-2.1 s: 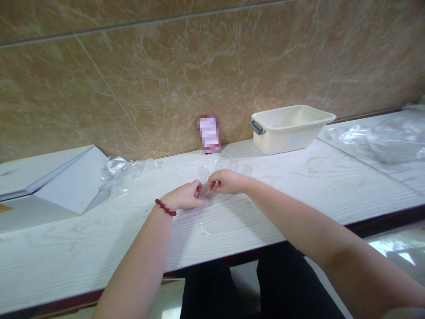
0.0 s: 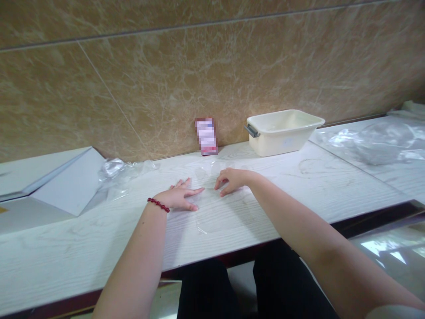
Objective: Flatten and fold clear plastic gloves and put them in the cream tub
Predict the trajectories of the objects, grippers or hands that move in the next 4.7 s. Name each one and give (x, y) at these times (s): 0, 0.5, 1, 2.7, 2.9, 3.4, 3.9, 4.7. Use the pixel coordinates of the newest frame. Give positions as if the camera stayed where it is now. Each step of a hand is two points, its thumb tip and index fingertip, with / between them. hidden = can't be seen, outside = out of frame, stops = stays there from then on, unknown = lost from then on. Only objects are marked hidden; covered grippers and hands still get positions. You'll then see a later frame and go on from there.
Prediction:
clear plastic glove: (219, 198) (219, 198) (220, 194) (224, 187) stops
right hand: (223, 196)/(217, 190) (223, 196)/(217, 189) (249, 164)/(248, 161) (246, 164)/(246, 163) (246, 160)/(246, 160) (233, 164)/(231, 161) (228, 170)/(226, 167) (240, 185)/(234, 177)

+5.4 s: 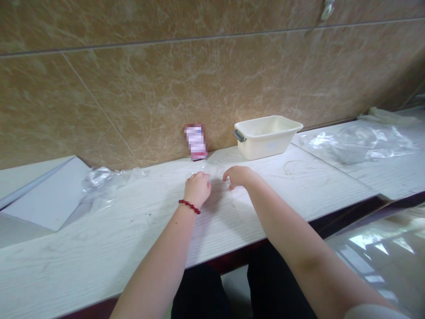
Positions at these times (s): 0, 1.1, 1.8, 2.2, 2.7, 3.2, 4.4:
clear plastic glove: (215, 193) (216, 195) (214, 195) (213, 195) (215, 194) (217, 201) (201, 232)
left hand: (208, 183)/(210, 177) (217, 188)/(219, 180) (216, 192)/(212, 184) (205, 182)/(203, 177) (197, 236)/(202, 220) (191, 231)/(195, 232) (187, 280)/(186, 242)
right hand: (231, 191)/(223, 182) (231, 191)/(223, 182) (232, 192)/(223, 182) (229, 187)/(223, 177) (229, 171)/(224, 169) (245, 181)/(239, 179) (233, 243)/(217, 241)

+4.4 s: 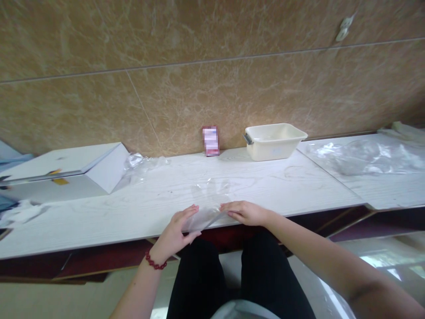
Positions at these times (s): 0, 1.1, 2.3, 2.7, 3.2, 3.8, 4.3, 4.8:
clear plastic glove: (209, 206) (213, 194) (212, 188) (215, 186) stops
left hand: (197, 232)/(199, 210) (200, 189)/(200, 191) (194, 184)/(191, 178) (199, 183)/(197, 176) (213, 190)/(213, 183) (212, 190)/(208, 181) (204, 186)/(202, 178) (194, 181)/(193, 173)
right hand: (230, 215)/(219, 213) (228, 189)/(228, 188) (225, 182)/(227, 179) (227, 177)/(228, 177) (230, 178)/(228, 173) (228, 175)/(229, 172) (231, 173)/(231, 170) (230, 172)/(230, 169)

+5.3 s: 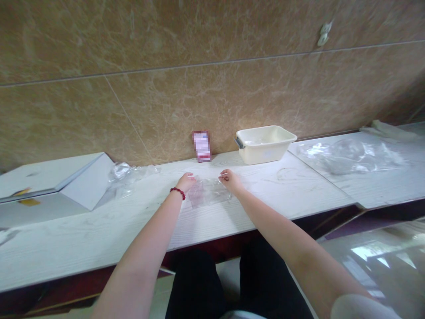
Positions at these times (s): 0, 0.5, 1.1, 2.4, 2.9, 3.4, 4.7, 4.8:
left hand: (196, 181)/(193, 175) (195, 183)/(195, 179) (193, 181)/(191, 177) (189, 195)/(189, 186) (190, 187)/(187, 180) (194, 184)/(194, 181) (208, 191)/(211, 185) (207, 190)/(210, 184)
right hand: (220, 178)/(221, 175) (223, 180)/(221, 177) (207, 202)/(203, 191) (206, 202)/(204, 191) (197, 204)/(196, 191) (194, 206)/(194, 192) (199, 205)/(200, 193) (201, 203)/(201, 192)

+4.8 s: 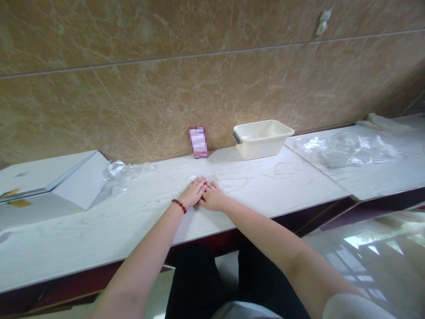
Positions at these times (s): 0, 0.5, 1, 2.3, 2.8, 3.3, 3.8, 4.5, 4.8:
clear plastic glove: (205, 188) (206, 188) (209, 188) (213, 193) (209, 171) (206, 177) stops
left hand: (205, 186)/(208, 180) (207, 195)/(203, 181) unknown
right hand: (199, 199)/(199, 188) (208, 191)/(211, 178) (218, 199)/(217, 180) (223, 192)/(221, 191) (228, 148)/(216, 163) (214, 172)/(211, 174) (213, 170)/(212, 171) (216, 169)/(214, 169) (218, 169)/(218, 168)

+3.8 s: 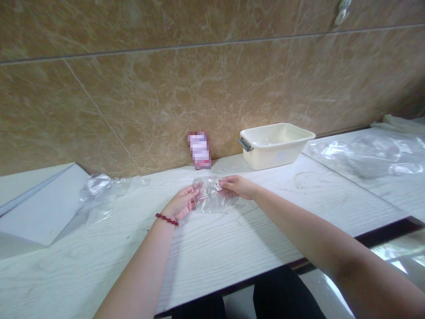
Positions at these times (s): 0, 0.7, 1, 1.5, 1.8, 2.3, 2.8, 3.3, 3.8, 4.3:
clear plastic glove: (212, 195) (212, 195) (211, 192) (213, 188) (214, 187) (210, 184) (210, 185) (213, 190) (212, 200) (210, 200)
left hand: (200, 192)/(203, 184) (196, 188)/(197, 183) (192, 188)/(195, 186) (199, 188)/(198, 178) (201, 189)/(197, 175) (197, 186)/(197, 177) (199, 188)/(198, 177) (202, 194)/(201, 183) (211, 197)/(213, 187) (208, 199)/(210, 189)
right hand: (220, 185)/(219, 187) (222, 183)/(220, 183) (226, 183)/(225, 183) (225, 181)/(227, 181) (223, 176)/(225, 171) (222, 176)/(228, 176) (221, 187)/(219, 185) (229, 174)/(229, 172) (213, 196)/(207, 188) (212, 205)/(210, 190)

